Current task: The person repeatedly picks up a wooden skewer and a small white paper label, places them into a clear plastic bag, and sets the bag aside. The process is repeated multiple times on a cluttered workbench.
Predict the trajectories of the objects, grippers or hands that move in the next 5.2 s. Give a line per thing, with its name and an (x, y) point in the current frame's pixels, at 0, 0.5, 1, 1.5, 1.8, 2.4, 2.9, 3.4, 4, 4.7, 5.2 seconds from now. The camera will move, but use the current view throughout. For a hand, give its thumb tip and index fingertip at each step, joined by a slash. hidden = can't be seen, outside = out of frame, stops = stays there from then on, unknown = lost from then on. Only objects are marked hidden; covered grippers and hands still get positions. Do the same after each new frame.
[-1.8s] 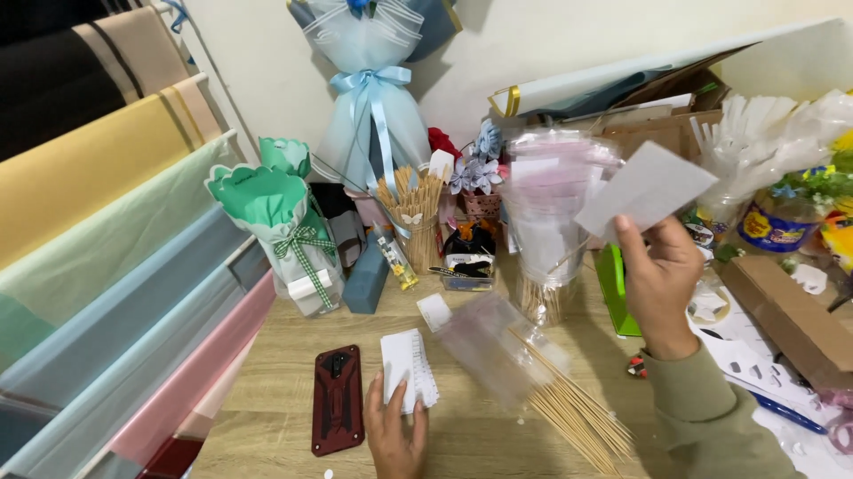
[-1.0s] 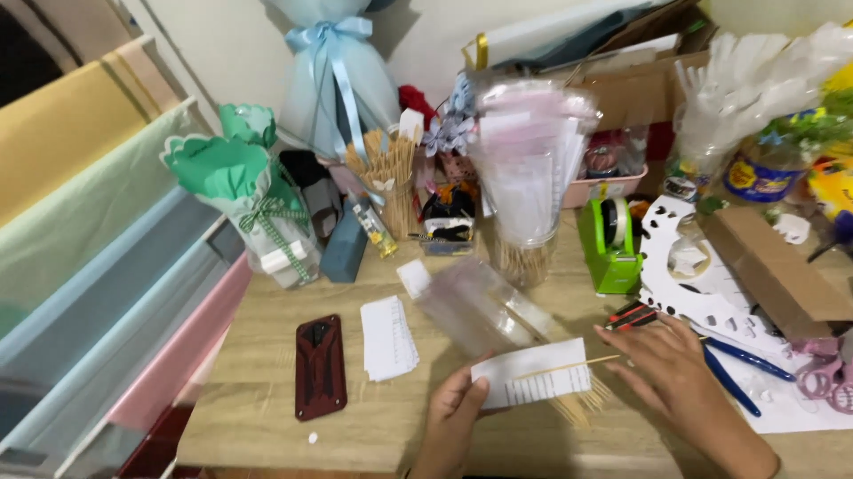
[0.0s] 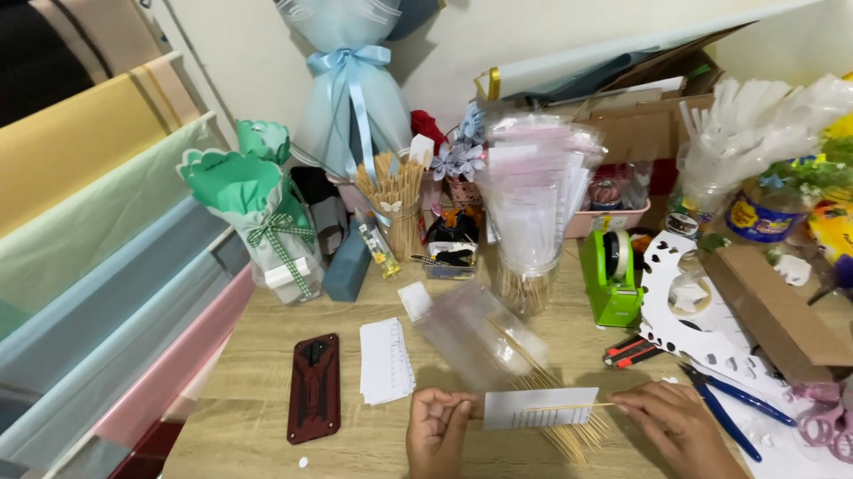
white paper label: (540, 408) (531, 403) (520, 417) (422, 404) (348, 376) (376, 361) stops
clear plastic bag on skewer: (533, 408) (532, 406) (528, 414) (555, 392) (606, 338) (617, 338) (577, 322) (503, 325) (486, 327) stops
white paper label: hidden hidden hidden hidden hidden hidden hidden hidden hidden (529, 228) (575, 220)
clear plastic bag on skewer: hidden hidden hidden hidden hidden hidden hidden hidden hidden (531, 214) (589, 202)
left hand: (465, 406)/(451, 405) (476, 404)/(461, 412) (474, 415)/(476, 412) (396, 393)/(399, 388) (352, 320)/(364, 312) (379, 319)/(375, 308) (416, 356)/(369, 313) (409, 344)/(371, 316) (391, 346)/(370, 323) (388, 348)/(375, 326) (387, 354)/(379, 345)
right hand: (627, 415)/(613, 394) (630, 412)/(613, 397) (623, 414)/(607, 392) (642, 395)/(630, 386) (682, 368)/(677, 359) (681, 390)/(677, 376) (637, 394)/(632, 374) (561, 381)/(555, 359) (558, 308)/(562, 296) (526, 246)/(541, 246) (582, 239)/(592, 235)

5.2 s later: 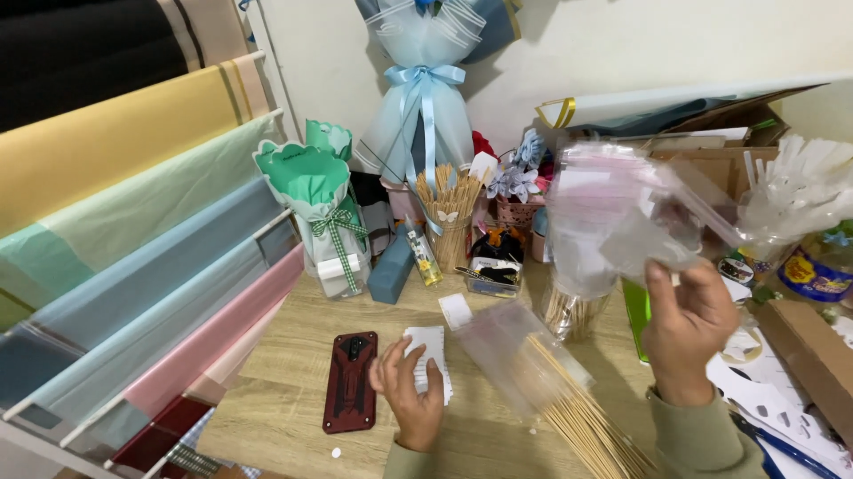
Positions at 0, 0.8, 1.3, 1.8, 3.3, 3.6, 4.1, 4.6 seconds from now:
white paper label: (646, 249) (569, 432) (567, 441) (563, 440) (567, 445) (565, 452) (564, 457) (554, 445)
clear plastic bag on skewer: (662, 233) (559, 432) (557, 444) (556, 442) (559, 447) (557, 454) (557, 458) (557, 450)
left hand: (432, 359)/(426, 349) (503, 420)/(523, 403) (499, 437)/(495, 412) (505, 444)/(492, 437) (503, 451)/(501, 438) (511, 466)/(505, 451) (508, 461)/(503, 449) (499, 457)/(503, 463)
right hand: (653, 268)/(665, 265) (651, 440)/(632, 403) (660, 441)/(631, 423) (643, 450)/(628, 430) (637, 453)/(627, 435) (643, 458)/(625, 442) (647, 457)/(623, 447) (641, 448)/(627, 435)

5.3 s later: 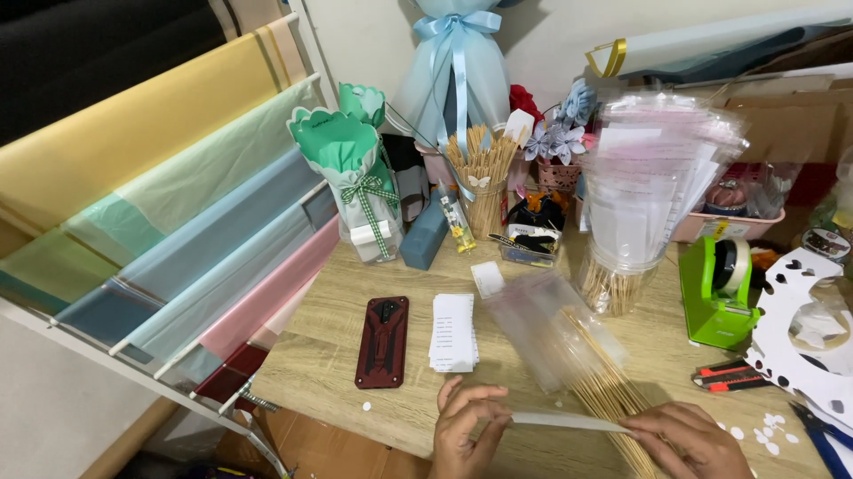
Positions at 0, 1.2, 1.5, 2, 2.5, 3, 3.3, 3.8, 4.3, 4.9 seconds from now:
white paper label: (566, 420) (453, 336) (454, 329) stops
clear plastic bag on skewer: (570, 423) (589, 332) (592, 314) (559, 318) stops
white paper label: hidden hidden hidden hidden (632, 231) (682, 201) (572, 355) (598, 403) (613, 402) (598, 422)
clear plastic bag on skewer: hidden hidden hidden hidden (637, 215) (700, 188) (555, 357) (586, 402) (595, 400) (591, 422)
left hand: (508, 415)/(507, 416) (466, 300)/(445, 282) (474, 332)/(446, 286) (474, 320)/(443, 285) (455, 313)/(444, 289) (451, 308)/(437, 289) (492, 402)/(517, 353) (543, 403)/(561, 386) (531, 384)/(519, 387) (545, 422)/(538, 409)

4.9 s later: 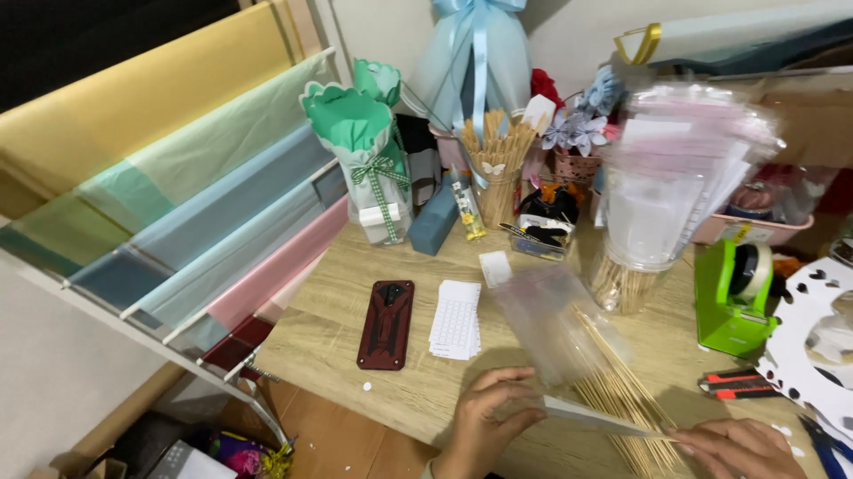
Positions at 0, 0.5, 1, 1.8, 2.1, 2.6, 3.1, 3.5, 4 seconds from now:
white paper label: (597, 418) (584, 411) (568, 400) (542, 384) (454, 332) (464, 320) (455, 317) stops
clear plastic bag on skewer: (589, 416) (578, 411) (574, 403) (596, 394) (691, 349) (643, 330) (587, 316) (569, 313) (570, 316)
left hand: (543, 414)/(537, 400) (531, 407)/(526, 402) (514, 400)/(510, 398) (482, 376)/(485, 374) (426, 299)/(434, 296) (479, 289)/(454, 269) (489, 315)/(456, 276) (557, 414)/(545, 392) (588, 426)/(579, 409)
right hand: (685, 449)/(676, 433) (685, 450)/(668, 416) (682, 414)/(670, 393) (693, 419)/(684, 403) (756, 410)/(753, 396) (700, 400)/(697, 385) (628, 350)/(656, 314) (652, 390)/(655, 368) (649, 404)/(643, 378)

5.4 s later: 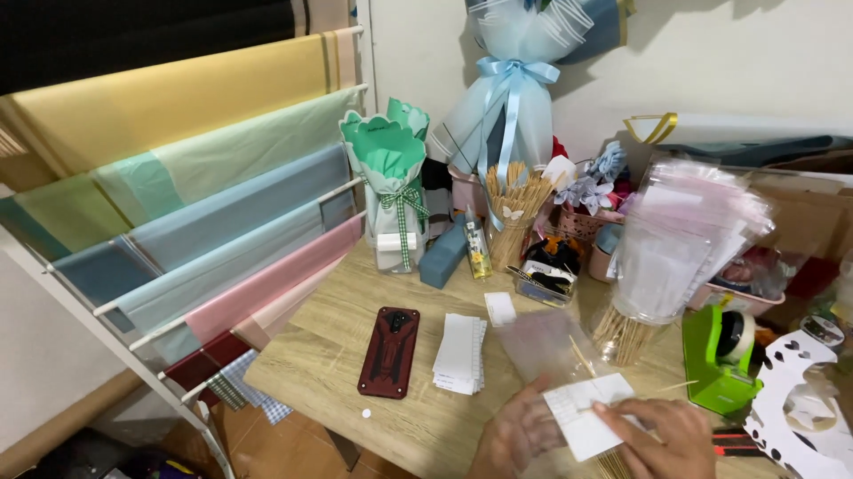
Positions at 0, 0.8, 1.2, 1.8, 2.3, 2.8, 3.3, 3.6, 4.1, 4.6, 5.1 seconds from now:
white paper label: (593, 414) (637, 455) (648, 445) (635, 453) (625, 457) (607, 420) (488, 330) (470, 345) (488, 340) stops
clear plastic bag on skewer: (580, 416) (616, 454) (626, 445) (618, 455) (611, 459) (616, 443) (681, 403) (724, 396) (615, 364) (591, 354) (591, 354)
left hand: (543, 390)/(571, 396) (548, 431)/(555, 408) (535, 418)/(518, 415) (551, 450)/(555, 438) (549, 448)/(548, 437) (519, 425)/(517, 419) (452, 295)/(457, 300) (459, 302)/(467, 305) (489, 354)/(465, 299) (475, 336)/(459, 305) (464, 333)/(456, 307)
right hand: (616, 427)/(605, 406) outside/(684, 473) outside/(691, 465) outside/(682, 460) (694, 478)/(679, 465) (704, 478)/(689, 458) outside/(755, 462) outside/(760, 465) (664, 450)/(661, 423) (653, 389)/(670, 372) (648, 294)/(668, 296)

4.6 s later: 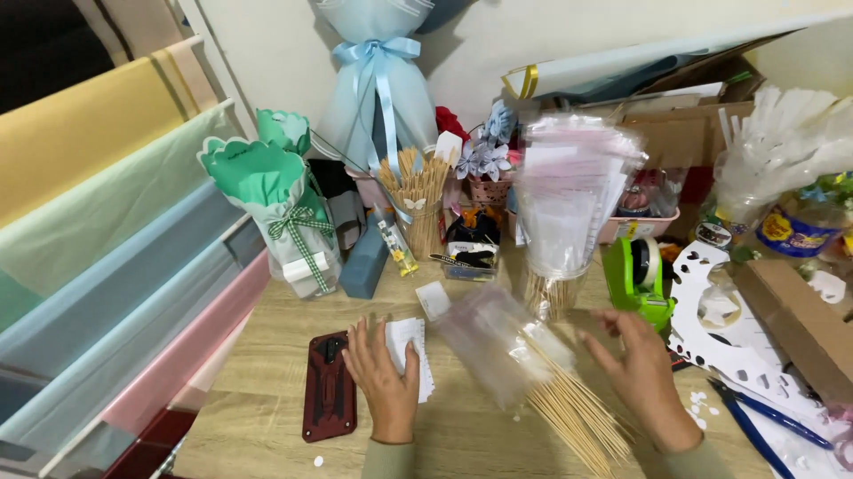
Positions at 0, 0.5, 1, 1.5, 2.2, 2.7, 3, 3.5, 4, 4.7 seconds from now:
white paper label: hidden (558, 237) (649, 211) (524, 390) (570, 402) (557, 418) (556, 434) (549, 448) (543, 437) (540, 438)
clear plastic bag on skewer: hidden (561, 221) (671, 193) (515, 394) (556, 404) (545, 419) (549, 434) (543, 449) (539, 438) (537, 439)
left hand: (408, 345)/(383, 320) (398, 345)/(382, 321) (397, 354)/(389, 336) (476, 397)/(487, 360) (479, 412)/(479, 404) (477, 423)/(461, 434) (490, 440)/(489, 426) (494, 452)/(494, 448) (491, 453)/(491, 451) (490, 449)/(485, 453)
right hand: (584, 341)/(595, 319) (556, 253)/(574, 249) (636, 235)/(638, 268) (546, 424)/(534, 384) (647, 410)/(629, 394) (638, 418)/(620, 402) (638, 424)/(618, 410) (633, 428)/(615, 416) (633, 424)/(614, 412) (632, 414)/(612, 410)

